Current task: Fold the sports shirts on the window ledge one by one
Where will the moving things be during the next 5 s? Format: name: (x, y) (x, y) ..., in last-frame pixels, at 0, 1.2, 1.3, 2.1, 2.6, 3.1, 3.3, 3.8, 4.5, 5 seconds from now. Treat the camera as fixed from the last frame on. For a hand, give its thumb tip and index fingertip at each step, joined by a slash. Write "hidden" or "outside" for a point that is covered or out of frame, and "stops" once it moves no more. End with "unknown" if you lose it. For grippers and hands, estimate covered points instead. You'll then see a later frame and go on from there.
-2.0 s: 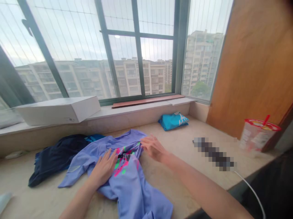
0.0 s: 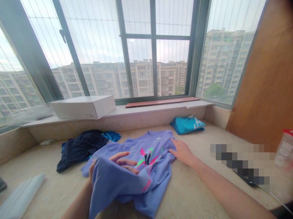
lavender sports shirt with neon print: (137, 167) (131, 178) (128, 179) (146, 174) (155, 181) (152, 170) (155, 170) (149, 172) (153, 172) (147, 166)
right hand: (170, 150)/(170, 140) (146, 174)/(145, 174) (138, 180)/(135, 181) (179, 143)/(180, 146) (174, 157)/(174, 153) (153, 148)/(153, 144) (156, 153)/(155, 146) outside/(183, 203) (230, 210)/(215, 198) (188, 160)/(181, 151)

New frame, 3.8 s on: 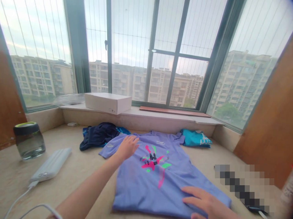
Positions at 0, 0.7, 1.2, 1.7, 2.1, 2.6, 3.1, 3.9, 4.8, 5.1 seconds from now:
lavender sports shirt with neon print: (156, 167) (159, 168) (155, 162) (153, 158) (154, 183) (155, 188) (153, 184) (155, 186) (153, 181) (153, 183)
left hand: (141, 149)/(143, 144) (130, 201)/(134, 203) (132, 159)/(134, 152) (131, 168)/(130, 172) (121, 186)/(124, 189) (143, 162)/(141, 160) (139, 152)/(138, 146) (139, 149)/(137, 144) (159, 158)/(159, 155) (159, 158)/(159, 154)
right hand: (193, 216)/(182, 201) outside/(212, 206) (192, 167)/(186, 158) (196, 176)/(192, 178) (203, 183)/(200, 189) (183, 180)/(180, 174) (159, 147)/(160, 143) (191, 153)/(192, 154) (173, 153)/(169, 151) (170, 159)/(169, 151)

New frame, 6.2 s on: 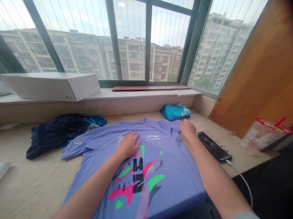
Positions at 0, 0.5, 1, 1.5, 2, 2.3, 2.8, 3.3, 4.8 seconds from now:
left hand: (140, 141)/(139, 134) (139, 140)/(138, 135) (150, 129)/(149, 122) (150, 128)/(147, 124) (157, 132)/(157, 128) (156, 132)/(157, 127) (156, 132)/(157, 128) (157, 136)/(159, 131) (82, 143)/(82, 140)
right hand: (181, 122)/(181, 122) (172, 126)/(172, 125) (178, 126)/(176, 126) (186, 123)/(183, 122) (183, 127)/(186, 127) (185, 129)/(186, 129) (182, 126)/(182, 127) (156, 133)/(153, 132) (151, 140)/(150, 132)

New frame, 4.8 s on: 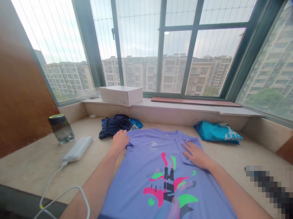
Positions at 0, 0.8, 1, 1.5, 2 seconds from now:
left hand: (128, 135)/(128, 133) (134, 124)/(138, 124) (141, 130)/(145, 129) (144, 141)/(145, 137) (149, 143)/(151, 141)

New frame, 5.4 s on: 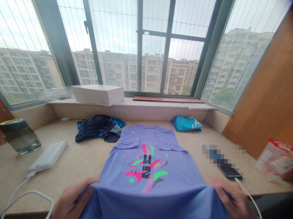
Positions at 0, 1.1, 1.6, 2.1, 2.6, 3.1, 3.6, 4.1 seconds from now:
lavender sports shirt with neon print: (149, 170) (149, 172) (149, 173) (146, 156) (146, 155) (147, 151) (141, 170) (143, 152)
left hand: (93, 187)/(103, 185) (102, 192)/(109, 188) (107, 159)/(101, 170) (128, 137)/(128, 134) (119, 170)/(122, 157) (120, 157)/(121, 159) (117, 127)/(119, 127) (125, 149)/(129, 142)
right hand: (213, 187)/(210, 197) (197, 187)/(190, 181) (196, 159)/(193, 163) (171, 135)/(170, 129) (180, 165)/(174, 155) (181, 153)/(178, 153) (176, 122)/(177, 128) (152, 151)/(153, 145)

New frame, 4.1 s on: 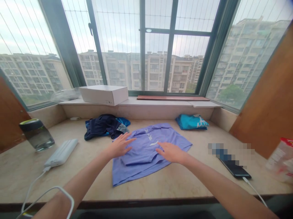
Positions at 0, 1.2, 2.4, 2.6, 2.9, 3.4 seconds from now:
lavender sports shirt with neon print: (149, 150) (162, 163) (162, 157) (164, 156) (163, 156) (157, 157)
left hand: (131, 147)/(135, 140) (160, 132)/(160, 129) (157, 133)/(154, 126) (163, 146)/(163, 137) (162, 159)/(166, 147) (153, 157)/(157, 146)
right hand: (157, 149)/(158, 143) (162, 142)/(162, 136) (165, 142)/(163, 136) (165, 141)/(163, 135) (165, 142)/(163, 136) (163, 145)/(159, 139)

